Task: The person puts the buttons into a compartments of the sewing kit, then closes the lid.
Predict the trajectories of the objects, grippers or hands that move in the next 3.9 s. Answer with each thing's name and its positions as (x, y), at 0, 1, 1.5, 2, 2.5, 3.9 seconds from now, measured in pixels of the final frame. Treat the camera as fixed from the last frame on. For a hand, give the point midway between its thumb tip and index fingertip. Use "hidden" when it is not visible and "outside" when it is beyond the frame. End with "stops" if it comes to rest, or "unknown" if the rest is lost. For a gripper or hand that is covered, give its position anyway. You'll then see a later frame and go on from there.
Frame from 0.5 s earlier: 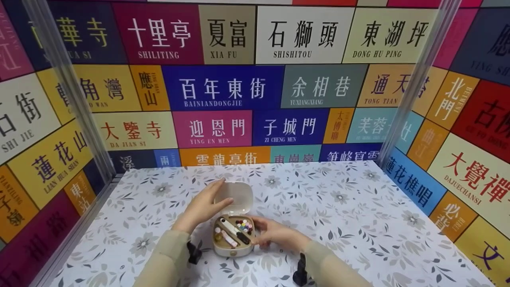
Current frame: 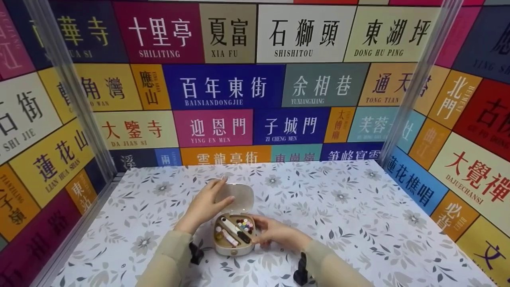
left hand: (236, 183) (236, 189) (236, 196) (237, 206) (239, 209) (241, 232)

